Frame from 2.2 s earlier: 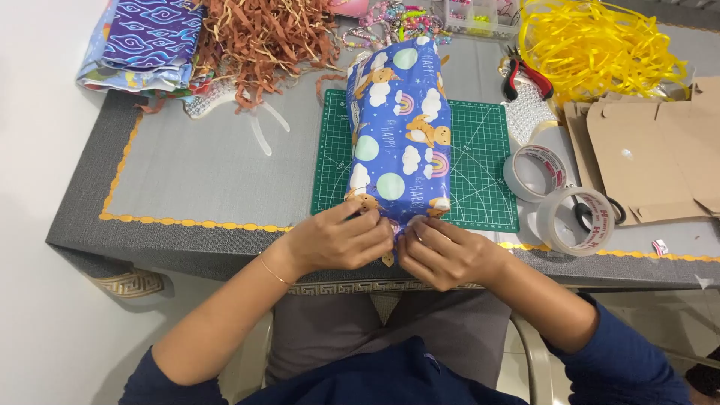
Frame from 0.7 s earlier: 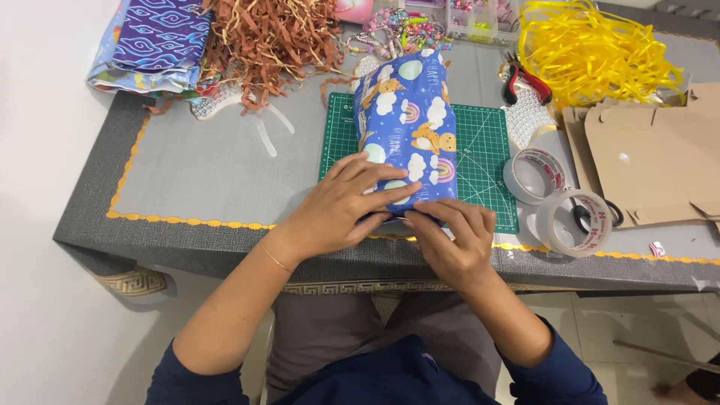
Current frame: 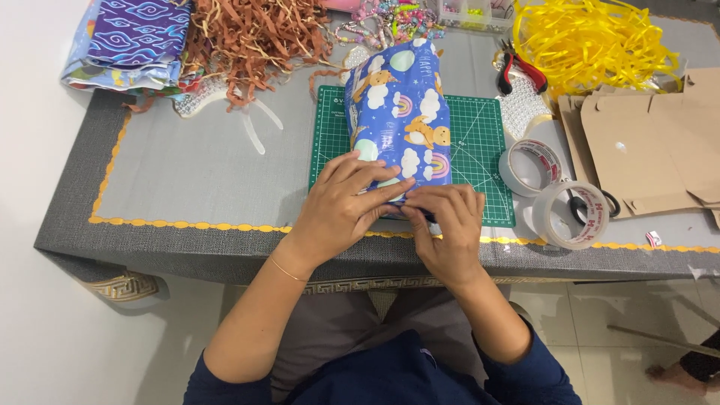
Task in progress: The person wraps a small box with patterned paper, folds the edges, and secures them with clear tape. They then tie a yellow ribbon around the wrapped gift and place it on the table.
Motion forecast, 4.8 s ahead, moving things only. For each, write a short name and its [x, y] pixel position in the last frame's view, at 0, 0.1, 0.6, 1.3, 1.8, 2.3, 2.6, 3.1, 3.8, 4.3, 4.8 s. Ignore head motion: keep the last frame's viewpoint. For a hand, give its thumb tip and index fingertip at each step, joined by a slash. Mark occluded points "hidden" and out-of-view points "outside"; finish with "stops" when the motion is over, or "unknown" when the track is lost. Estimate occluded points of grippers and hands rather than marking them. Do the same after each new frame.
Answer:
clear tape roll: [570, 215] [570, 215] [576, 220] [507, 247] [486, 263] [480, 264] [478, 261] [485, 250] [493, 249] [499, 247] [514, 249]
left hand: [398, 211]/[410, 185] [400, 209]/[411, 184] [404, 204]/[411, 183] [470, 284]/[466, 235] [467, 280]/[493, 275] [455, 278]/[472, 285] [467, 272]/[470, 279] [474, 239]/[481, 209] [488, 228]/[484, 233] [487, 224]/[491, 236] [511, 250]/[504, 223]
right hand: [410, 200]/[406, 199] [411, 198]/[410, 192] [543, 217]/[584, 215] [502, 279]/[499, 272] [484, 286]/[471, 288] [478, 288]/[463, 290] [466, 288]/[458, 286] [468, 278]/[461, 273] [471, 278]/[465, 271] [477, 274]/[471, 271] [594, 221]/[598, 209]

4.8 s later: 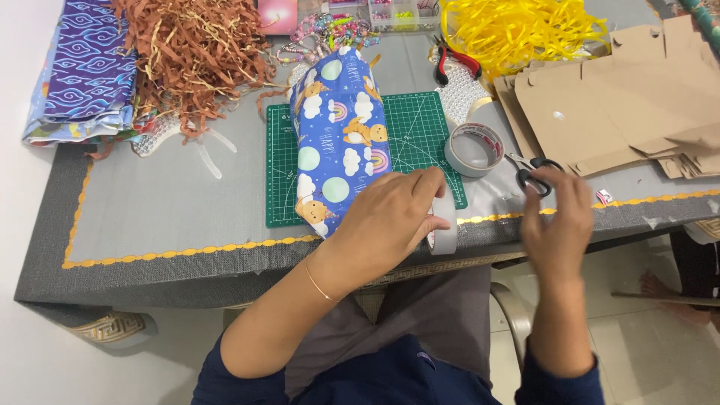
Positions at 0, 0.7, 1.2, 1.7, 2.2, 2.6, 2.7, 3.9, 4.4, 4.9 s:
clear tape roll: [442, 223] [441, 222] [442, 224] [439, 223] [438, 221] [456, 215] [480, 211] [483, 192] stops
black-handled scissors: [532, 172] [516, 214] [492, 208] [493, 203] [526, 183] stops
left hand: [450, 226]/[433, 201] [447, 227]/[433, 200] [448, 228]/[435, 203] [442, 228]/[437, 193] [443, 231]/[437, 175] [411, 217]/[396, 167] [395, 220]/[385, 179] [340, 213]/[340, 191] [335, 210]/[340, 200] [351, 214]/[350, 200]
right hand: [534, 187]/[535, 175] [527, 241]/[521, 193] [509, 231]/[492, 193] [508, 229]/[501, 187] [540, 193]/[533, 180] [451, 236]/[456, 228] [461, 225]/[462, 225] [361, 266]/[349, 257] [363, 217]/[360, 213] [356, 204]/[372, 192]

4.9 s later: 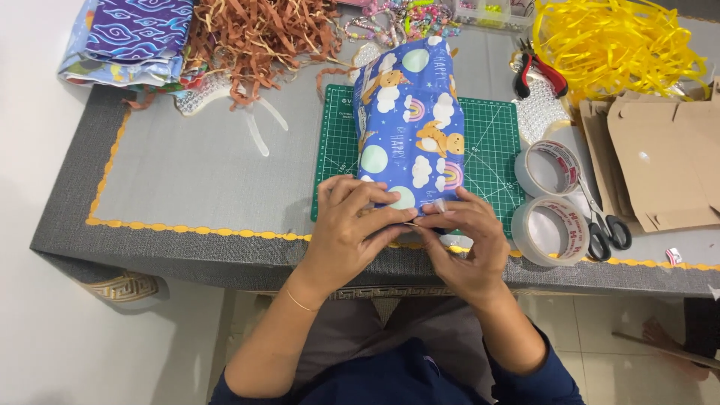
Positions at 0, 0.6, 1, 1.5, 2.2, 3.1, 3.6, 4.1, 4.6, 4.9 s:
box wrapped in blue patterned paper: [411, 135] [408, 127] [405, 126] [403, 128] [401, 127] [399, 127] [400, 126] [402, 125] [411, 131] [454, 169]
left hand: [407, 230]/[410, 216] [410, 217]/[409, 210] [410, 219]/[407, 207] [408, 217]/[407, 208] [410, 219]/[409, 206] [404, 211]/[401, 209] [405, 214]/[403, 210] [407, 213]/[403, 211] [388, 214]/[366, 147] [394, 240]/[356, 165]
right hand: [418, 222]/[446, 217] [423, 218]/[454, 204] [429, 235]/[435, 230] [419, 218]/[422, 217] [421, 214]/[419, 218] [413, 208]/[422, 195] [420, 206]/[419, 218] [417, 207]/[415, 211] [451, 216]/[479, 159] [445, 245]/[457, 219]

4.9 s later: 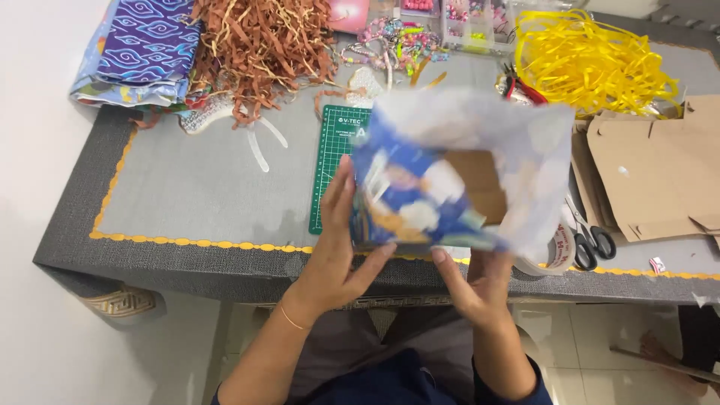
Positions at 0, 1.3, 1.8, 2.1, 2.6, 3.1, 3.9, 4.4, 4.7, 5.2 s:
box wrapped in blue patterned paper: [444, 180] [464, 223] [463, 212] [470, 214] [462, 210] [454, 215] [455, 210] stops
left hand: [389, 247]/[353, 175] [417, 265]/[424, 219] [455, 267]/[478, 220] [500, 291]/[541, 264] [471, 228]/[473, 178] [493, 242]/[479, 129] [464, 153]/[452, 117] [478, 240]/[472, 181] [462, 242]/[444, 224] [459, 249]/[440, 229]
right hand: [439, 253]/[449, 228] [600, 248]/[582, 224] [475, 279]/[486, 251] [502, 279]/[537, 207] [497, 236]/[496, 214] [491, 250]/[472, 223] [507, 204]/[522, 208] [475, 206]/[495, 205] [506, 190]/[502, 199] [529, 166]/[509, 177]

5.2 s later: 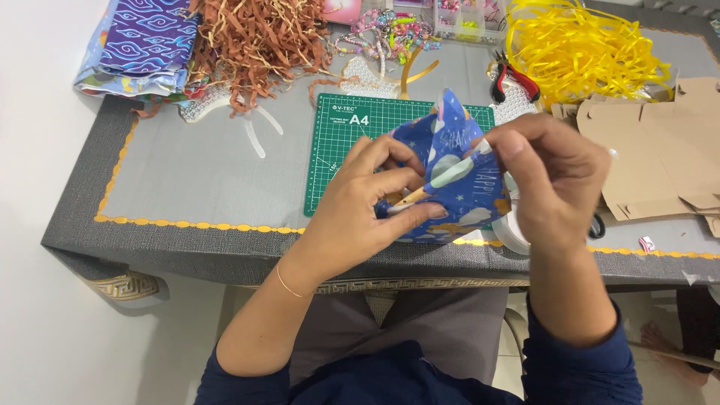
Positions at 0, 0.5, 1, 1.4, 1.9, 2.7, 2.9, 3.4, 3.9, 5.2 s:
left hand: [441, 214]/[424, 198] [444, 216]/[437, 189] [445, 221]/[427, 207] [446, 218]/[431, 207] [445, 216]/[439, 198] [418, 152]/[423, 139] [423, 134]/[427, 118] [425, 143]/[432, 117] [461, 130]/[446, 142] [471, 105]/[476, 103]
right hand: [505, 132]/[488, 145] [496, 140]/[484, 157] [503, 96]/[509, 86] [463, 96]/[452, 119] [454, 115]/[448, 77] [484, 91]/[473, 70] [474, 87]/[485, 83] [485, 114]/[499, 57] [440, 187]/[442, 135] [443, 186]/[441, 139]

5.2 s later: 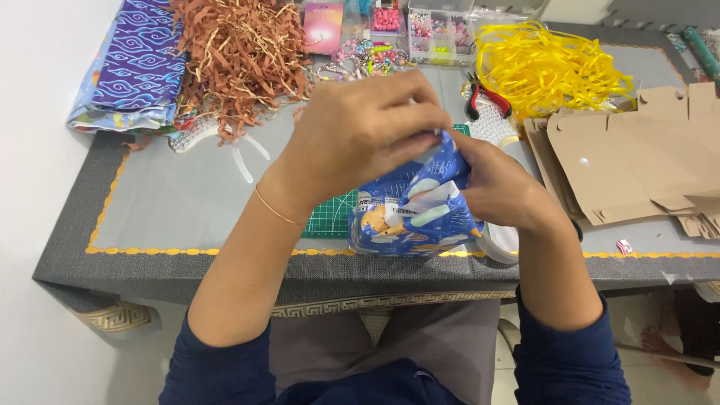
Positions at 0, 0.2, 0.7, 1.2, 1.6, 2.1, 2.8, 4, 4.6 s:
left hand: [434, 127]/[437, 125] [417, 100]/[436, 118] [441, 135]/[449, 110] [437, 111]/[441, 121] [430, 169]/[405, 146] [428, 272]/[419, 204] [426, 234]/[412, 207] [435, 239]/[421, 218] [434, 210]/[406, 218]
right hand: [420, 201]/[415, 157] [420, 201]/[416, 164] [414, 201]/[413, 163] [415, 202]/[423, 169] [413, 197]/[411, 163] [414, 172]/[423, 158] [438, 190]/[417, 181] [422, 131]/[452, 151] [406, 141]/[438, 164]

